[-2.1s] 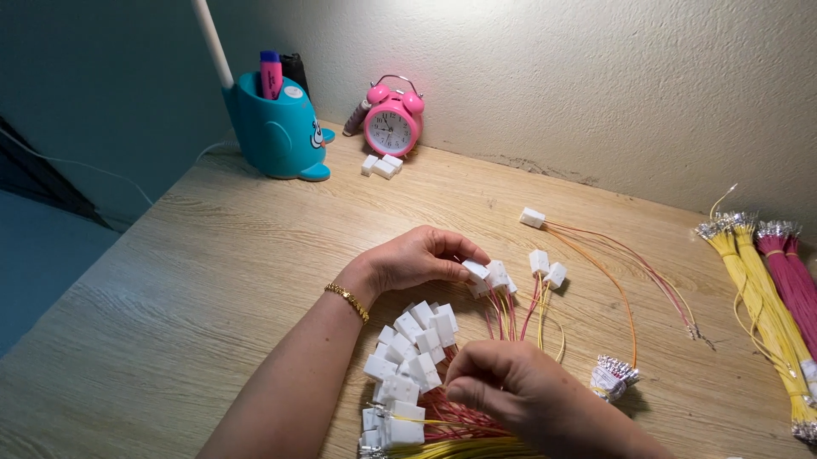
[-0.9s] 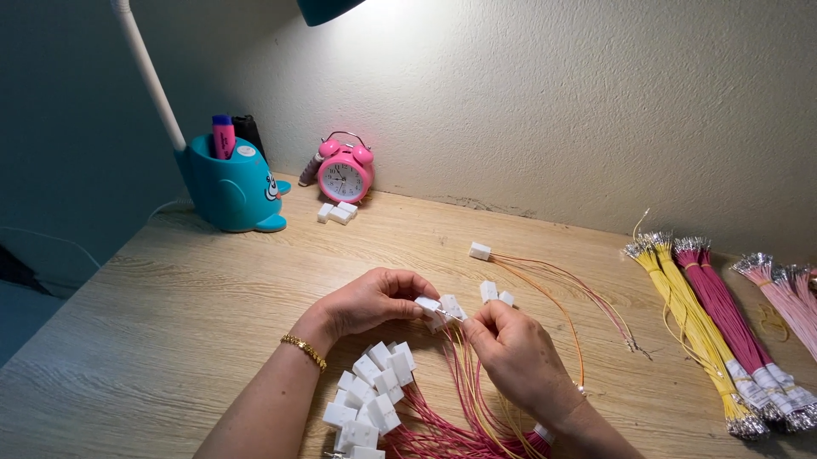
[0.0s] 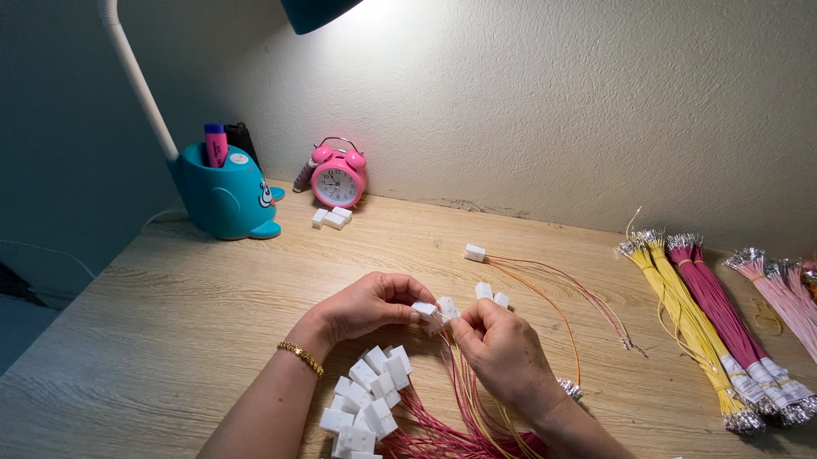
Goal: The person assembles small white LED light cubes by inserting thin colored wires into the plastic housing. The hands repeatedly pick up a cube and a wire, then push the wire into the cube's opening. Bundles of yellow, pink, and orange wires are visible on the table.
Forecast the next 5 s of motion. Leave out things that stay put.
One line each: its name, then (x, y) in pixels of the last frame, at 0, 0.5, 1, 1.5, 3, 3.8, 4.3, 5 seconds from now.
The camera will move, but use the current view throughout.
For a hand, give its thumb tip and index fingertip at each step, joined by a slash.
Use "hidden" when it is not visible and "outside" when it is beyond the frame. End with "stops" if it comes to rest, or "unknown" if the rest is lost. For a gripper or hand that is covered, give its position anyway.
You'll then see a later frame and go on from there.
white plastic LED cube: (425, 311) (424, 311) (424, 314) (424, 317) (452, 307) (452, 307) (452, 307) hidden
white plastic LED cube: hidden hidden hidden hidden (415, 344) (435, 325) stops
left hand: (420, 319)/(433, 306) (424, 322)/(434, 307) (423, 324)/(434, 311) (425, 326)/(434, 313) (423, 306)/(440, 305) (426, 321)/(439, 313) (427, 329)/(441, 323) (427, 331)/(443, 323)
right hand: (455, 322)/(462, 339) (450, 323)/(453, 338) (446, 324)/(447, 339) (445, 324)/(446, 338) (432, 363)/(433, 374) (448, 341)/(453, 349) (442, 341)/(444, 350) outside

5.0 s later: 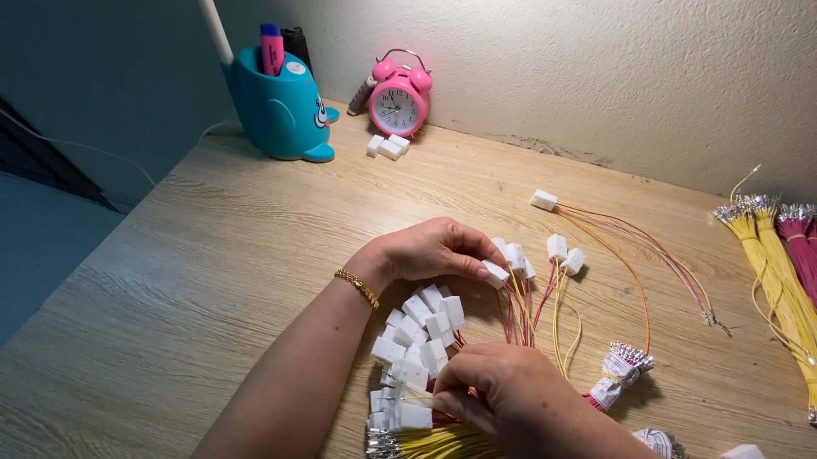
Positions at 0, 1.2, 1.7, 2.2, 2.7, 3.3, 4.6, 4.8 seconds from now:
thin yellow wire: (429, 398) (565, 356) (561, 358) (551, 359) (535, 358) (532, 359) stops
right hand: (433, 398)/(446, 401) (539, 290)/(557, 316) (541, 290)/(559, 315) (526, 286)/(538, 307) (519, 285)/(526, 302) (516, 282)/(520, 296) stops

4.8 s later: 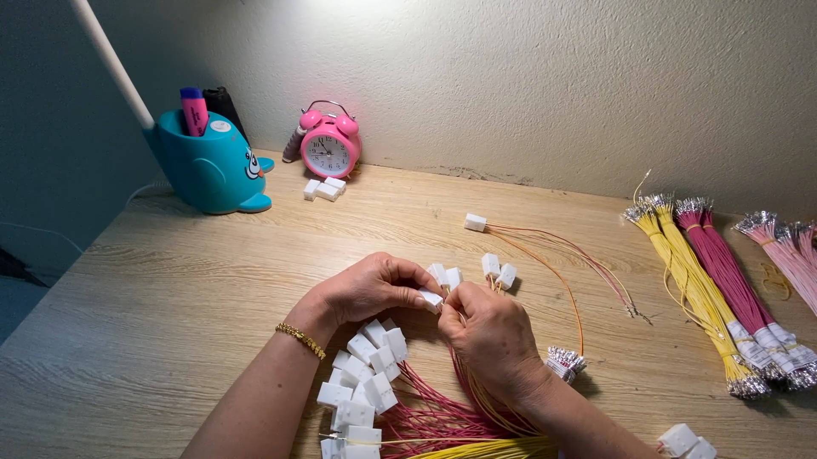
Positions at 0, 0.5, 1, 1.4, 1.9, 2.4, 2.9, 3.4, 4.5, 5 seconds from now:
right hand: (450, 308)/(456, 319) (447, 309)/(451, 317) (448, 305)/(454, 312) (447, 303)/(453, 314) (457, 307)/(462, 316) (459, 307)/(467, 317) (464, 304)/(471, 318) (461, 301)/(450, 290) (450, 307)/(447, 290) (453, 305)/(457, 318)

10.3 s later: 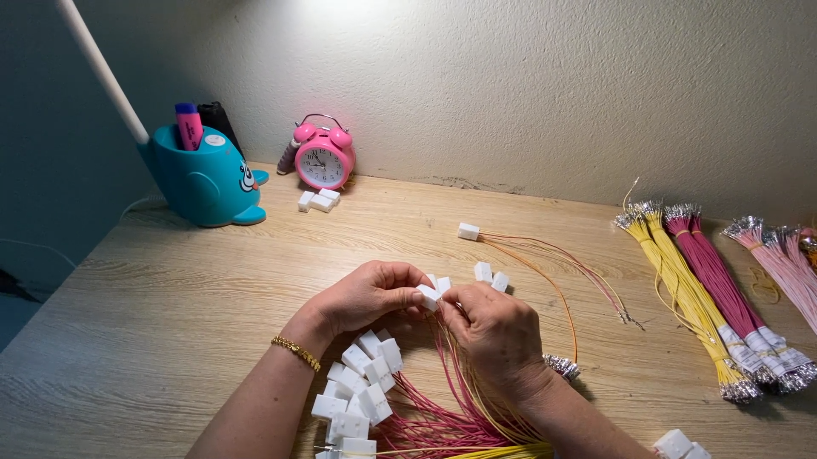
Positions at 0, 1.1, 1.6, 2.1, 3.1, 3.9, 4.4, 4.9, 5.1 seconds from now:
right hand: (444, 303)/(447, 305) (453, 307)/(459, 317) (455, 308)/(454, 321) (452, 308)/(454, 318) stops

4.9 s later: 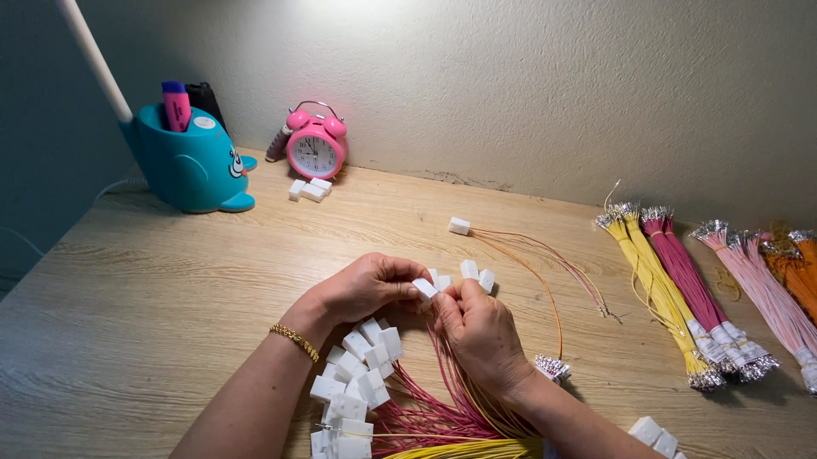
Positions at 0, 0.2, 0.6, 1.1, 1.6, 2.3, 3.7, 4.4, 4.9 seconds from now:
white plastic LED cube: (425, 288) (426, 288) (428, 287) (427, 289) (434, 286) (464, 288) (464, 288) hidden hidden
white plastic LED cube: hidden hidden hidden hidden hidden (399, 324) (425, 291) stops
thin yellow wire: hidden hidden hidden hidden hidden hidden hidden (381, 422) (481, 369)
left hand: (423, 292)/(433, 291) (423, 292)/(434, 288) (425, 294)/(435, 291) (423, 293)/(434, 289) (425, 292)/(435, 272) (419, 290)/(427, 286) (420, 294)/(430, 289) stops
right hand: (439, 295)/(441, 308) (439, 296)/(442, 308) (442, 297)/(443, 307) (442, 296)/(442, 312) (414, 335)/(408, 328) (403, 359)/(425, 378) (436, 358)/(439, 362) (390, 427)/(401, 428) (463, 311)/(470, 327)

